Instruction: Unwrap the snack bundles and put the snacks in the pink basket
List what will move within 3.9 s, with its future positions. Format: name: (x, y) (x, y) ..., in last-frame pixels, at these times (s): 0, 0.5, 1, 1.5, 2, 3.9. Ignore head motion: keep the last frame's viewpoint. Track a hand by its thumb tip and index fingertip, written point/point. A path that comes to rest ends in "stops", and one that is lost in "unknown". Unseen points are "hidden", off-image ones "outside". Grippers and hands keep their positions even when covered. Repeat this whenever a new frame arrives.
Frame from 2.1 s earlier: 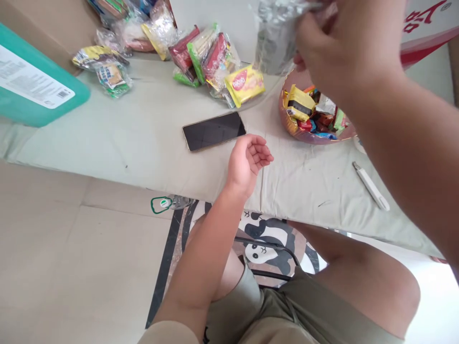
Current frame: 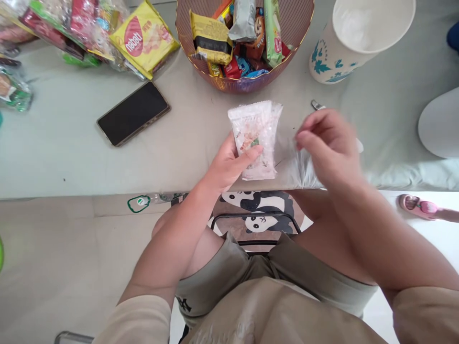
pair of white snack packets: (255, 139) (249, 124) (258, 120) (259, 118) (243, 116) (262, 157)
clear plastic wrap: (258, 140) (254, 127) (261, 123) (264, 119) (247, 121) (268, 159)
white utility knife: (318, 107) (326, 121) (280, 142) (271, 141) (265, 151) (329, 124)
left hand: (263, 145)/(256, 130) (259, 132)/(245, 108) (265, 140)/(259, 119) (265, 145)/(257, 133) (246, 134)/(234, 120) (266, 148)/(258, 128)
right hand: (296, 133)/(302, 133) (314, 119)/(320, 130) (275, 129)/(271, 144) (263, 143)/(269, 154) (261, 158)/(268, 173) unknown

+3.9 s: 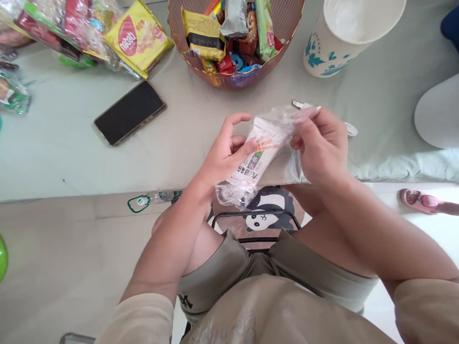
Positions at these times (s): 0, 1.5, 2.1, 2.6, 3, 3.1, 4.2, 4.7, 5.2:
pair of white snack packets: (258, 153) (250, 150) (247, 147) stops
clear plastic wrap: (262, 153) (254, 136) (256, 148) (246, 158) (253, 152) (246, 152) (235, 157) (242, 140) (242, 138)
left hand: (260, 142)/(253, 123) (241, 140)/(236, 127) (239, 181)/(229, 191) (201, 153)/(194, 158) (229, 134)/(229, 140) (209, 124)/(213, 134) (141, 112)/(141, 122) (187, 104)/(183, 117) (218, 147)/(206, 119)

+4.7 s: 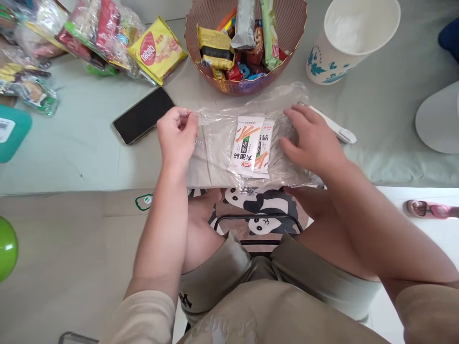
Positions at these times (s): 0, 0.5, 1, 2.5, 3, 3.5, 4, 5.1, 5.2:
pair of white snack packets: (252, 147) (252, 147) (252, 147) (252, 147) (252, 147) (251, 148) (248, 140) (255, 12) (254, 26)
clear plastic wrap: (247, 141) (247, 140) (251, 146) (244, 164) (242, 162) (259, 150) (240, 146) stops
left hand: (198, 107)/(193, 119) (225, 146)/(216, 120) (216, 167)/(212, 180) (205, 210)/(207, 217) (203, 197)/(205, 205) (244, 156)/(240, 125) (251, 170)/(248, 131) outside outside
right hand: (282, 139)/(280, 111) (277, 148)/(272, 123) (271, 184)/(261, 183) (271, 181)/(264, 183) (271, 176)/(270, 178) (273, 155)/(270, 138) (269, 163)/(260, 153) (263, 163)/(256, 157) (263, 163)/(256, 157)

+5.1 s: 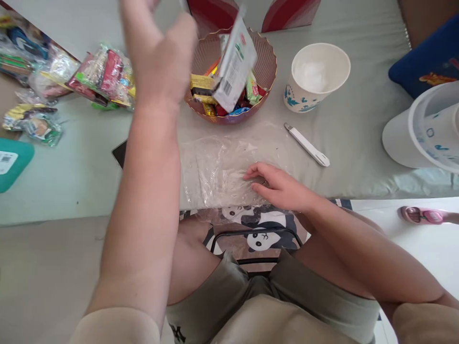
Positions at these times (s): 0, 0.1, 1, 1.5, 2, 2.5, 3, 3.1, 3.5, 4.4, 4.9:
pair of white snack packets: (235, 65) (236, 75) stops
clear plastic wrap: (229, 170) (229, 170) (235, 167) (235, 168) (231, 173) (246, 171) (240, 169) (240, 169) (229, 174) (238, 173) (233, 175)
left hand: (163, 43)/outside (150, 63)/(158, 24) (191, 149)/(177, 133) (189, 154)/(171, 156) (187, 169)/(166, 166) (185, 146)/(177, 147) (170, 133)/(171, 138) (165, 130)/(167, 137) (159, 129)/(162, 138) (176, 131)/(174, 139) (168, 135)/(169, 140)
right hand: (252, 185)/(246, 179) (252, 185)/(246, 179) (269, 167)/(268, 161) (281, 146)/(288, 129) (255, 152)/(255, 136) (304, 150)/(299, 139) (291, 143)/(301, 122) (286, 141)/(299, 120) (268, 146)/(268, 140) (291, 116)/(276, 146) (295, 112)/(278, 135)

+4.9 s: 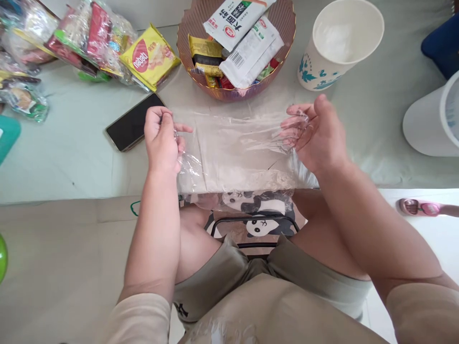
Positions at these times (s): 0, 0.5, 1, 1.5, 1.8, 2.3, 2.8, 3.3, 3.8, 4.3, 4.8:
clear plastic wrap: (238, 158) (237, 155) (232, 158) (232, 157) (232, 152) (231, 151) (232, 155) (229, 158) (234, 156) (234, 152) (236, 141)
left hand: (166, 110)/(168, 115) (167, 115)/(170, 117) (161, 114)/(164, 115) (161, 112)/(165, 116) (153, 111)/(156, 113) (150, 114)/(155, 113) (156, 114)/(161, 113) (157, 112)/(163, 115) (155, 112)/(159, 115) (154, 113)/(161, 114) (155, 113)/(162, 109)
right hand: (314, 85)/(290, 113) (303, 88)/(291, 123) (275, 133)/(285, 139) (280, 124)/(278, 135) (289, 116)/(285, 128) (282, 118)/(280, 128) (284, 120)/(280, 135) (291, 133)/(280, 143) (298, 113)/(311, 142) (331, 79)/(309, 122) (294, 111)/(294, 126)

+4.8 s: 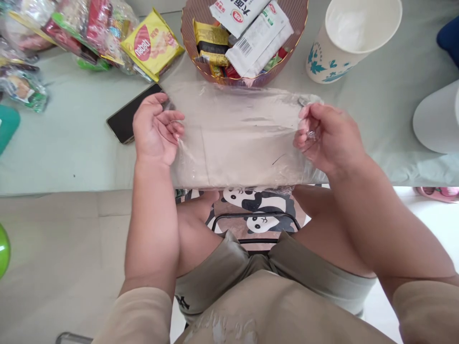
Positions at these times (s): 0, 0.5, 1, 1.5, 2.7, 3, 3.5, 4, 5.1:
clear plastic wrap: (240, 134) (238, 140) (254, 145) (250, 120) (249, 129) (249, 128) (247, 133) (248, 143) (248, 141)
left hand: (157, 103)/(164, 99) (164, 105)/(154, 93) (192, 159)/(193, 123) (186, 123)/(157, 92) (172, 75)/(186, 104) (178, 86)/(187, 107) (203, 112)/(193, 108) (203, 116)/(191, 109) (231, 136)/(230, 116)
right hand: (302, 102)/(301, 118) (326, 91)/(316, 94) (314, 118)/(342, 82) (333, 121)/(345, 83) (301, 87)/(302, 94) (291, 125)/(297, 99) (294, 131)/(305, 98) (294, 147)/(303, 98) (262, 155)/(261, 129)

